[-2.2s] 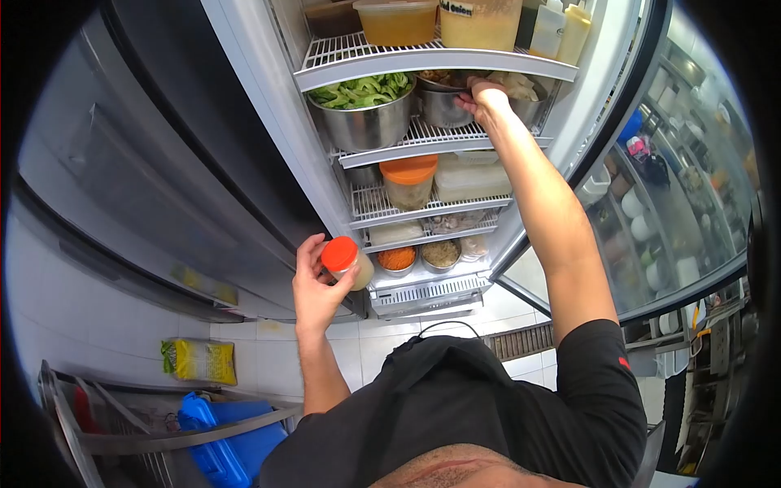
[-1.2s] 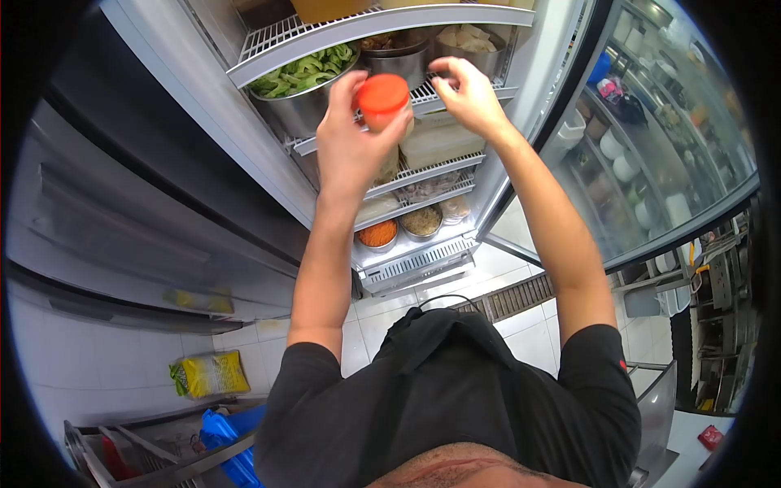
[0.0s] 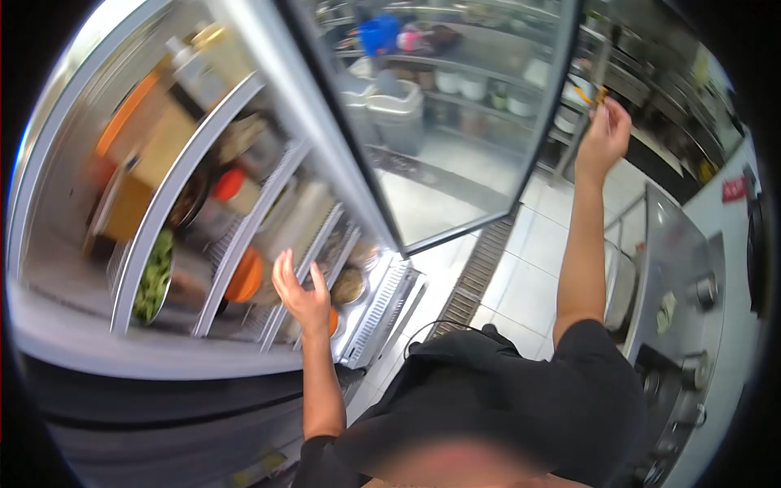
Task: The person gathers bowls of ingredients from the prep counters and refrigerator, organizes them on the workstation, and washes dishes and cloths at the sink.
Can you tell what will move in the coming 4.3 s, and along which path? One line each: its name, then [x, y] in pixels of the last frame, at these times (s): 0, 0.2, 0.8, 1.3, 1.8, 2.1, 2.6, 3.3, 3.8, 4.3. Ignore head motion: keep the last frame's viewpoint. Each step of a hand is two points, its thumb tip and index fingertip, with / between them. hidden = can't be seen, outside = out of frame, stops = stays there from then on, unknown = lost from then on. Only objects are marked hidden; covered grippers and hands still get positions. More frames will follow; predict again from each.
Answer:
glass refrigerator door: [439, 122] [439, 122] [450, 110] [250, 230] [250, 230] [250, 230] [250, 230] hidden hidden hidden
left hand: [315, 265]/[292, 250] [414, 274]/[396, 255] [565, 260]/[537, 238] [532, 364]/[503, 356] [419, 411]/[417, 420] [414, 345]/[414, 355] [399, 214]/[389, 233] [399, 162]/[397, 171] [313, 150]/[313, 157] [288, 121]/[288, 128]
right hand: [595, 105]/[598, 99] [594, 65]/[584, 67] [626, 143]/[611, 141] [610, 205]/[609, 211] [587, 149]/[586, 151] [541, 101]/[539, 96] [482, 56]/[481, 47] [360, 50]/[357, 50] [399, 94]/[400, 96] [307, 57]/[307, 59]

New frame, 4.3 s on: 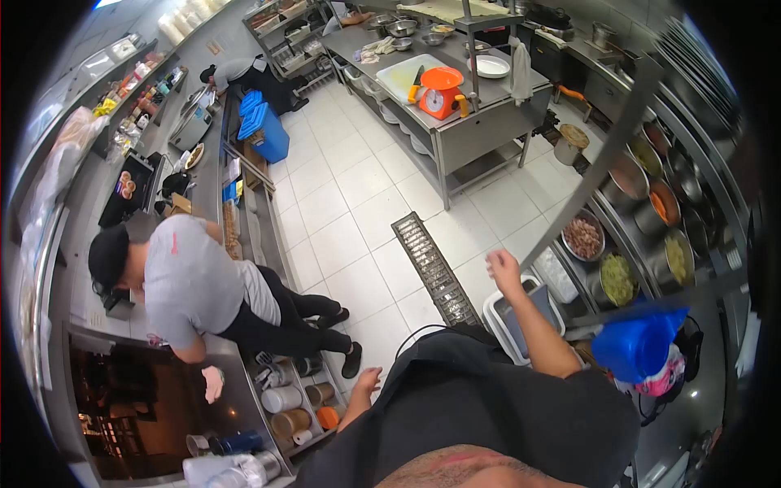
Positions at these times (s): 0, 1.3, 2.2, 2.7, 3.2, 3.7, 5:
steel bowl of diced meat and peppers: hidden outside outside outside outside outside [686, 199]
left hand: [382, 368]/[379, 369] [326, 116]/[326, 120] outside outside outside [362, 6]/outside [386, 13]/[388, 6]
right hand: [490, 256]/[487, 259] outside outside outside outside [363, 7]/[367, 1] [665, 207]/[676, 226]

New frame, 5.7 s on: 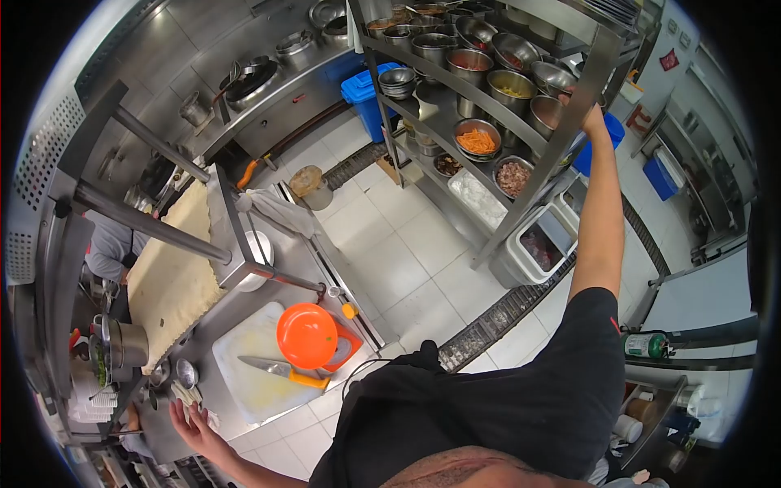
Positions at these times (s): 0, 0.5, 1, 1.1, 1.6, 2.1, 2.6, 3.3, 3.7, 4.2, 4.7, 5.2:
steel bowl of chopped garlic: [109, 346] [109, 346] [109, 346] [109, 346] [109, 346] [109, 346] [109, 346] [109, 346] [109, 346] [98, 321] [126, 317] [126, 317]
shallow steel ingredient bowl: [515, 51] [515, 51] [515, 51] [515, 51] [515, 51] [497, 27] [474, 31] hidden hidden hidden hidden hidden
left hand: [188, 410]/[171, 403] [185, 412]/[169, 404] [182, 424]/[167, 417] [184, 428]/[170, 422] [191, 443]/[180, 439] [299, 457]/[292, 459] [311, 457]/[306, 461] [177, 446]/[171, 452] [113, 393]/[99, 396] [107, 386]/[98, 383] [107, 381]/[97, 379] [100, 383]/[92, 381]
right hand: [570, 98]/[574, 94] [610, 99]/[619, 94] [611, 100]/[615, 94] [586, 89]/[586, 84] [498, 64]/[501, 60] [498, 41]/[497, 43] [492, 38]/[498, 37] [311, 162]/[296, 134] [134, 389]/[115, 372] [111, 350]/[111, 336] [141, 340]/[125, 320] [121, 381]/[106, 368]

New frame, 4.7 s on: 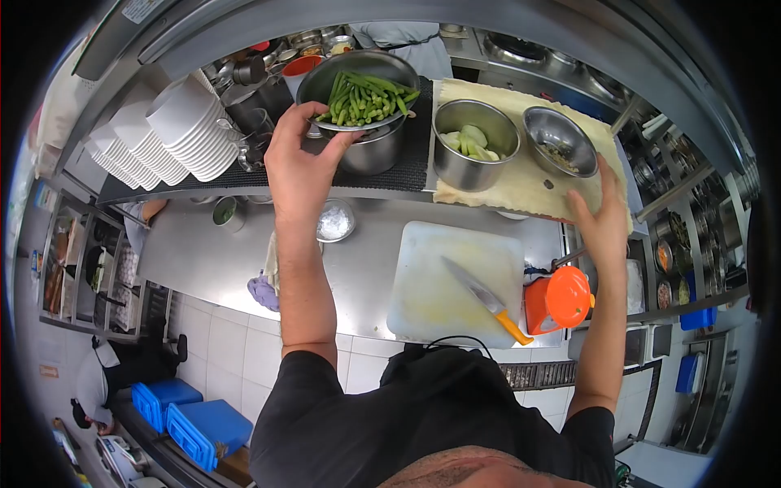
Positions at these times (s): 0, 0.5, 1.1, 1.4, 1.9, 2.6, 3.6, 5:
steel bowl of chopped garlic: [560, 142] [560, 142] [560, 142] [560, 142] [560, 142] [560, 142] [556, 143] [509, 120]
steel bowl of asparagus: [359, 91] [346, 76] [307, 83] [310, 80] [312, 88] [271, 149] [372, 110] [492, 74]
steel pot of sliced mushrooms: [371, 149] [371, 149] [357, 136] [408, 169] [478, 114] [481, 124] stops
left hand: [345, 131]/[322, 108] [337, 119]/[309, 98] [301, 129]/[273, 110] [287, 129]/[263, 108] [297, 139]/[270, 118] [265, 204]/[230, 185] [343, 173]/[315, 136] [490, 114]/[451, 58]
right hand: [579, 189]/[596, 158] [509, 186]/[515, 142] [395, 156]/[377, 151] [461, 213]/[456, 201] [506, 145]/[504, 129] [386, 129]/[390, 119] [583, 153]/[576, 137] [554, 145]/[569, 100]

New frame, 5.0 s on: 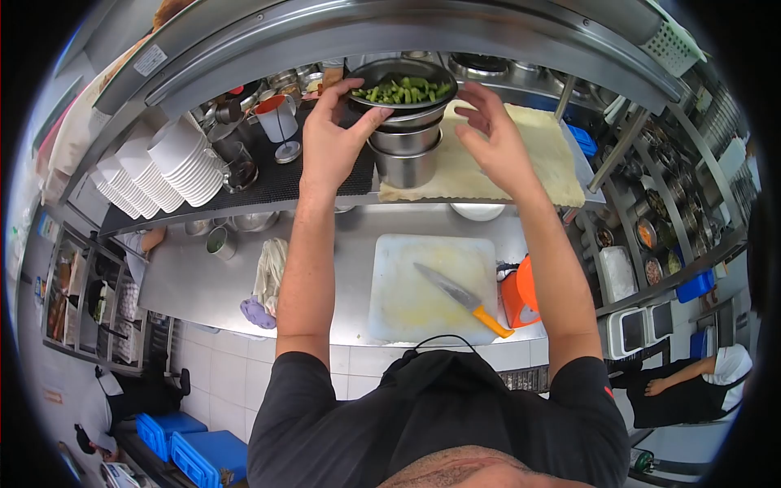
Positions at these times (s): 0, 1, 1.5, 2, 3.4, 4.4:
steel bowl of asparagus: [402, 85] [502, 155] [623, 315] [651, 384] [703, 330] [680, 290]
steel pot of sliced mushrooms: [406, 134] [482, 209] [575, 322] [615, 389] [682, 323] [656, 312]
steel pot of sliced green squash: [406, 163] [473, 227] [561, 333] [601, 392] [671, 324] [648, 320]
large pale yellow cloth: [476, 165] [476, 165] [504, 157] [554, 155] [709, 146] hidden
left hand: [389, 114]/[359, 81] [482, 245]/[462, 159] [477, 172]/[428, 141] [583, 193]/[581, 186] [727, 148]/[724, 129] [677, 340]/[673, 292]
right hand: [454, 127]/[466, 88] [463, 229]/[512, 181] [573, 359]/[596, 333] [607, 417]/[629, 395] [676, 326]/[687, 327] [653, 329]/[657, 307]

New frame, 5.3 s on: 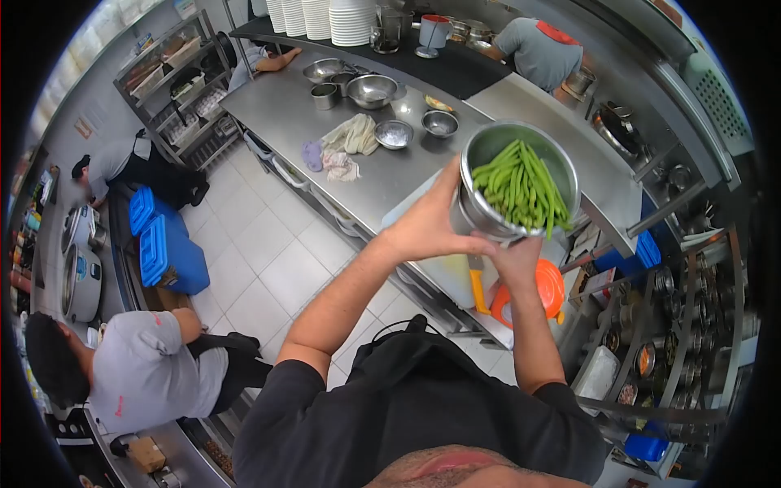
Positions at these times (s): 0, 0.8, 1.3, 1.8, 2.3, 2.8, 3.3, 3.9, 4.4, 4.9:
steel bowl of asparagus: [520, 178] [472, 28] hidden hidden hidden hidden [460, 19] stops
steel pot of sliced mushrooms: [486, 217] [467, 58] hidden hidden hidden hidden [459, 44] stops
steel pot of sliced green squash: [469, 223] [461, 78] [453, 67] stops
small steel bowl of white powder: [394, 134] [394, 134] [394, 134] [394, 134] [394, 134] [396, 139] [444, 125] [435, 159] [441, 234] [432, 223]
crumpled cream cloth: [351, 134] [351, 134] [351, 134] [351, 134] [362, 133] [361, 138] [362, 138] [368, 140] [407, 175] [399, 173]
white and pink rag: [340, 166] [340, 166] [340, 166] [340, 166] [340, 166] [340, 166] [340, 166] [340, 166] [363, 200] [359, 193]
left hand: [489, 256]/[472, 155] [323, 198]/[316, 191] [334, 162]/[325, 136] [341, 163]/[332, 144] [359, 134]/[345, 121] [357, 141]/[349, 134] [357, 140]/[349, 133] [363, 141]/[355, 134] [397, 176]/[398, 163] [305, 220]/[293, 217]
right hand: [475, 234]/[506, 201] [441, 58]/[498, 49] [453, 58]/[495, 55] [420, 136]/[432, 128] [359, 163]/[370, 156] [400, 144]/[405, 151] [445, 128]/[443, 130] [432, 158]/[438, 162] [437, 237]/[437, 245] [433, 348]/[432, 350]

